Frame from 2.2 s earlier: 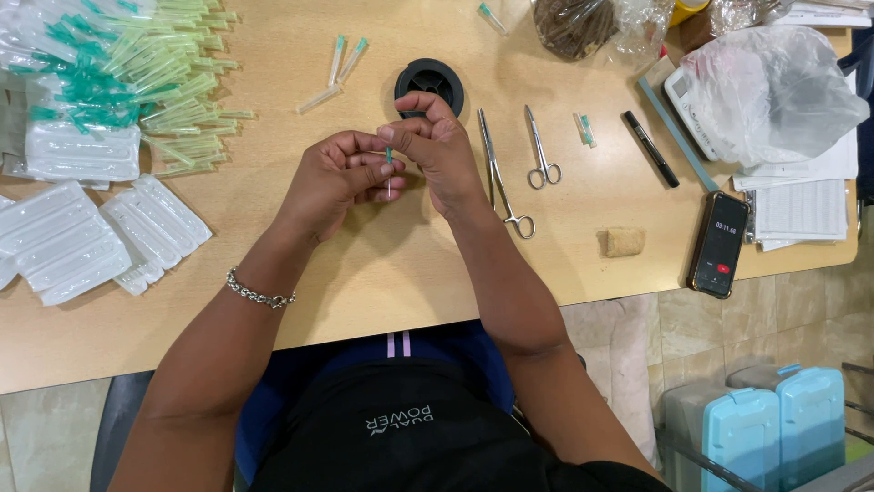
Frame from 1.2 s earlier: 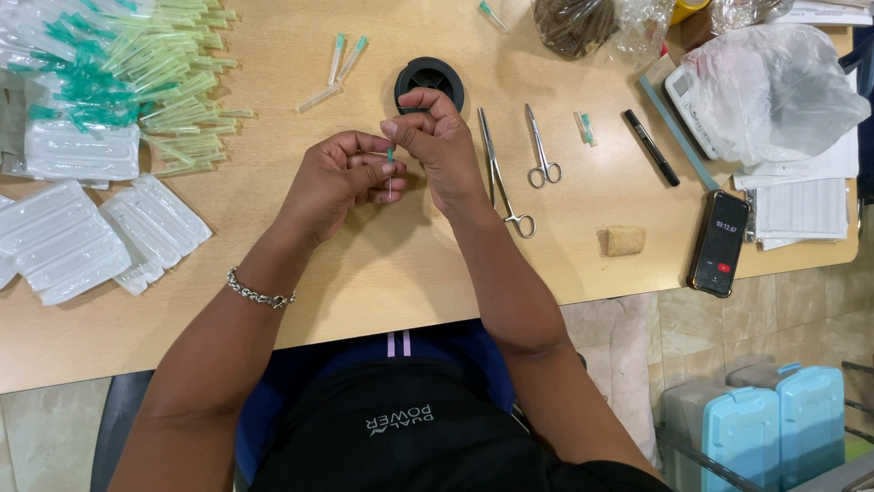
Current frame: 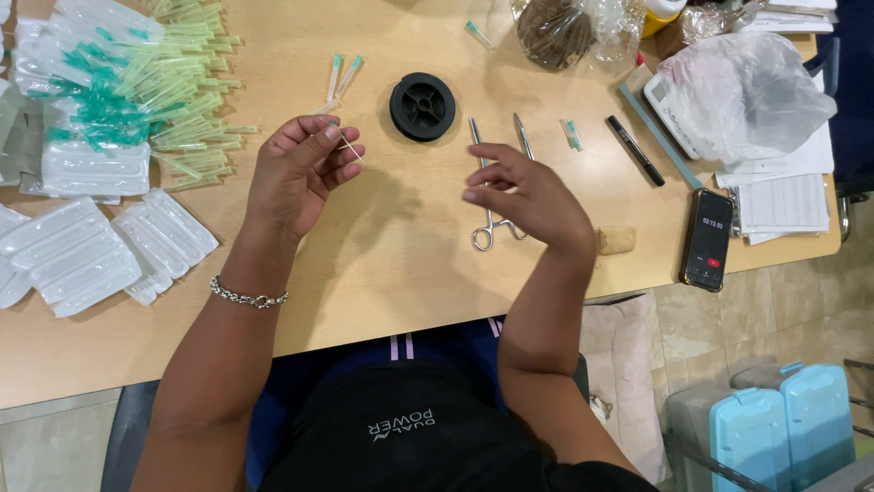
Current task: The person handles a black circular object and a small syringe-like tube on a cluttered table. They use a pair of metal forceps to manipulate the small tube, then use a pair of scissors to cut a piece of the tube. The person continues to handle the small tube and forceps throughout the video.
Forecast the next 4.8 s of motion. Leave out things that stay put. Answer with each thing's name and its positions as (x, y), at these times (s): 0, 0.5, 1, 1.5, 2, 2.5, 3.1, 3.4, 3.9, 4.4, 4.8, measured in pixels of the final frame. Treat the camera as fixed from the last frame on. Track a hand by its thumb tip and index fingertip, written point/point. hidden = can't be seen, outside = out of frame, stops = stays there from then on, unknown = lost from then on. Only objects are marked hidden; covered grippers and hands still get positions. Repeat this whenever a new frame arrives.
long metal forceps: (486, 182) (486, 182) (482, 184) (483, 182) (371, 211) (366, 206) (369, 198) stops
thin syringe needle with green hub: (348, 145) (356, 133) (359, 129) (358, 126) (363, 127) (362, 128) (366, 130) stops
left hand: (336, 128)/(334, 123) (335, 124)/(329, 120) (335, 123)/(328, 119) (331, 122)/(326, 119) (338, 129)/(332, 125) (339, 127)/(333, 126) (344, 130)/(336, 127) (344, 129)/(344, 127) (348, 131)/(352, 131) stops
right hand: (466, 198)/(469, 154) (494, 234)/(518, 205) (496, 244)/(516, 225) (446, 247)/(467, 231) (358, 287)/(369, 276) (350, 277)/(363, 272) (351, 269)/(371, 266) (351, 270)/(374, 267) (354, 268)/(376, 267) stops

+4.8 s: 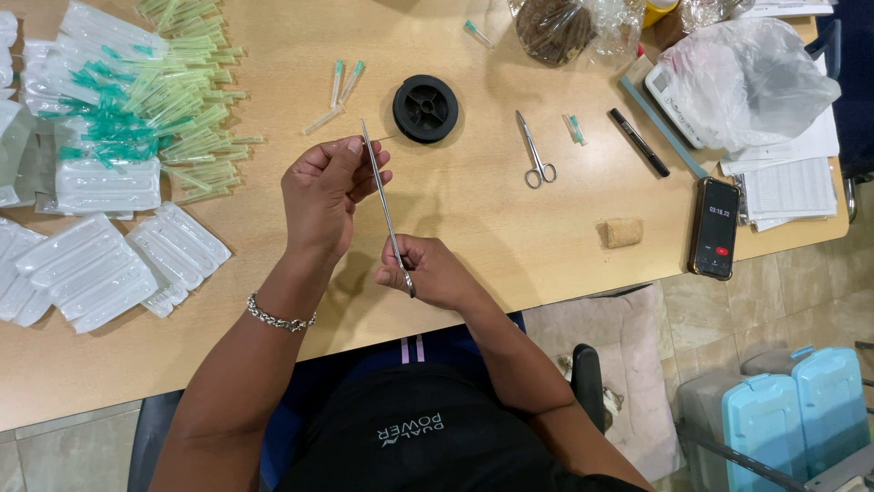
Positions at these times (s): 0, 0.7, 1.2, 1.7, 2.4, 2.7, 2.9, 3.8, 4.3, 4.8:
long metal forceps: (385, 208) (386, 206) (389, 210) (380, 207) (389, 213) (394, 223) (397, 243) (420, 244) stops
thin syringe needle with green hub: (376, 139) (378, 138) (377, 145) (377, 145) (381, 148) (366, 135) (336, 116) (400, 156) (390, 144) hidden
left hand: (358, 143)/(362, 142) (360, 142)/(364, 143) (359, 145)/(370, 151) (362, 145)/(364, 153) (365, 147)/(376, 153) (347, 134)/(362, 138) (314, 122)/(331, 122) (371, 155)/(386, 163) (358, 144)/(366, 154) outside
right hand: (371, 275)/(390, 273) (372, 274)/(390, 273) (410, 278)/(401, 286) (357, 273)/(391, 269) (382, 285)/(396, 283) (383, 306)/(407, 279) (432, 304)/(437, 271) (409, 185)/(416, 164) (416, 132)/(411, 130) (525, 85)/(527, 90)

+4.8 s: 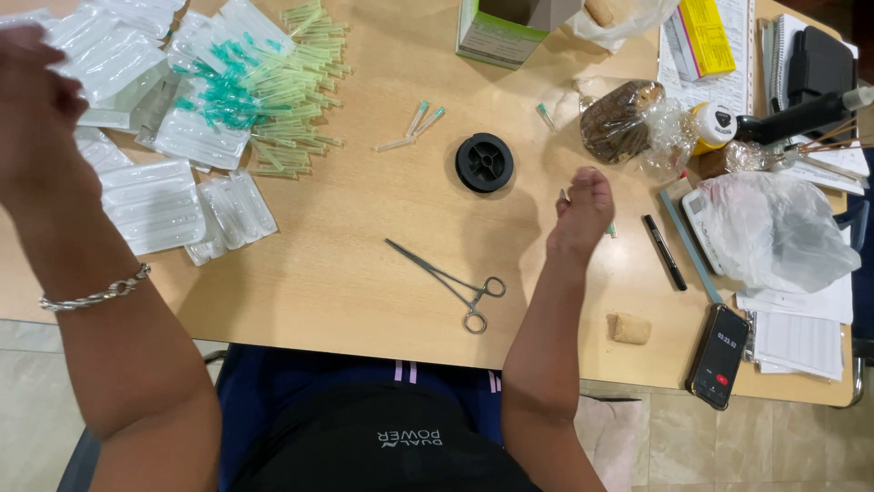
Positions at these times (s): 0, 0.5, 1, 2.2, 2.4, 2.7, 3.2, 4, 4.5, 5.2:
left hand: (52, 53)/(50, 45) (278, 122)/(259, 93) (434, 216)/(431, 207) (455, 205)/(452, 204) (456, 208)/(454, 206) stops
right hand: (577, 168)/(578, 173) (462, 188)/(465, 188) (448, 209)/(452, 205) (470, 190)/(455, 184) (471, 190)/(457, 186) (468, 190)/(461, 192) stops

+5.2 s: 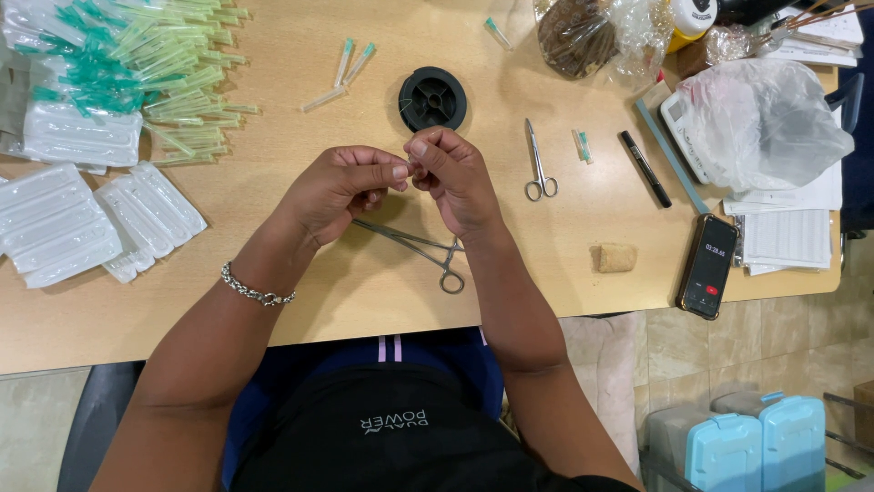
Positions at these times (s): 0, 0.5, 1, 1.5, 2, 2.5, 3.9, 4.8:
long metal forceps: (407, 242) (407, 242) (407, 242) (407, 242) (416, 240) (442, 227) (427, 215) (428, 217)
thin syringe needle with green hub: (410, 163) (410, 163) (408, 160) (394, 140) (388, 131) (397, 139) (417, 146) (420, 150)
left hand: (405, 173)/(406, 170) (406, 175)/(406, 172) (405, 171)/(405, 169) (387, 154)/(389, 153) (377, 142)/(379, 141) (399, 160)/(400, 153) (407, 185)/(415, 180) (406, 188)/(414, 185)
right hand: (415, 142)/(412, 147) (418, 142)/(414, 146) (423, 138)/(405, 137) (446, 278)/(454, 228) (466, 286)/(469, 253) (439, 335)/(412, 280) (466, 289)/(413, 287) (469, 279)/(427, 294)

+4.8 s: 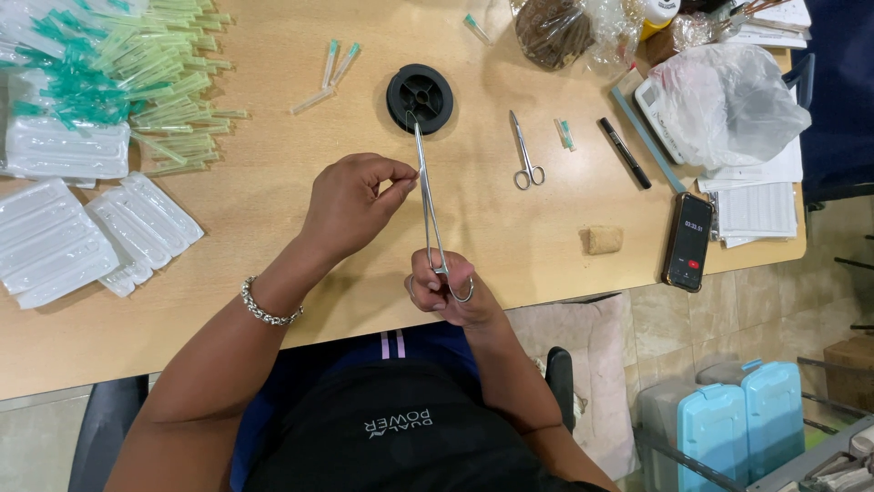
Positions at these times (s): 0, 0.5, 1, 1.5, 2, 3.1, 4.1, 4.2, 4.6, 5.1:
long metal forceps: (429, 209) (437, 213) (415, 234) (426, 213) stops
left hand: (405, 181)/(413, 178) (402, 173)/(412, 169) (397, 152)/(400, 146) (412, 180)/(415, 179) (411, 190)/(419, 184) (407, 186)/(415, 176) stops
right hand: (473, 266)/(431, 285) (496, 288)/(412, 288) (480, 320)/(401, 316) (492, 278)/(414, 290) (496, 279)/(419, 286) (494, 261)/(429, 286) (497, 267)/(418, 288) (497, 269)/(417, 290) (492, 260)/(427, 287) (492, 260)/(424, 287)

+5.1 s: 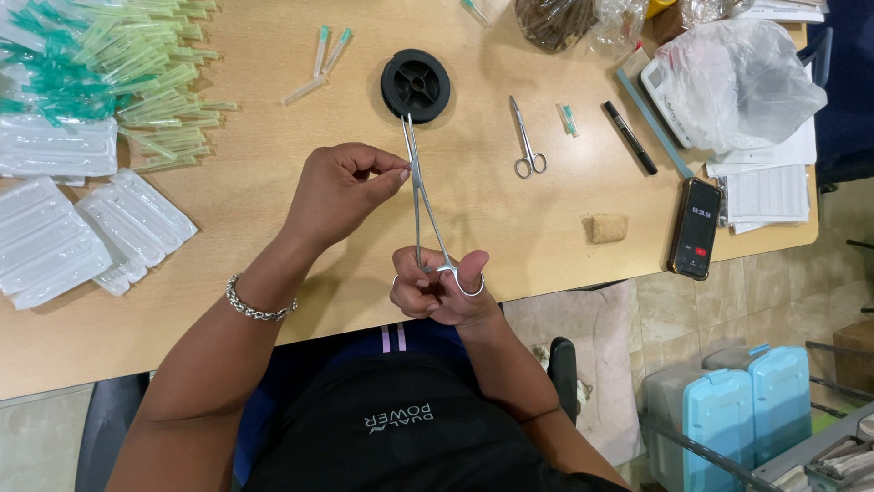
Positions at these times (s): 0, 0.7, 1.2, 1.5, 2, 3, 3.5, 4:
long metal forceps: (421, 202) (419, 201) (420, 200) (421, 200) (421, 202) (429, 209) (392, 231) (393, 221)
thin syringe needle with green hub: (407, 141) (406, 141) (406, 142) (407, 142) (406, 143) (396, 132) (384, 114) (380, 121)
left hand: (399, 179)/(407, 172) (398, 178)/(407, 166) (397, 176)/(406, 165) (398, 177)/(407, 165) (399, 179)/(407, 167) (383, 163)/(390, 146) (376, 146)/(375, 125) (375, 141)/(375, 133)
right hand: (490, 252)/(422, 280) (480, 249)/(427, 280) (478, 251)/(431, 282) (485, 250)/(428, 280) (488, 251)/(429, 280) (446, 291)/(414, 281) (450, 269)/(444, 235) (387, 133)/(381, 118)

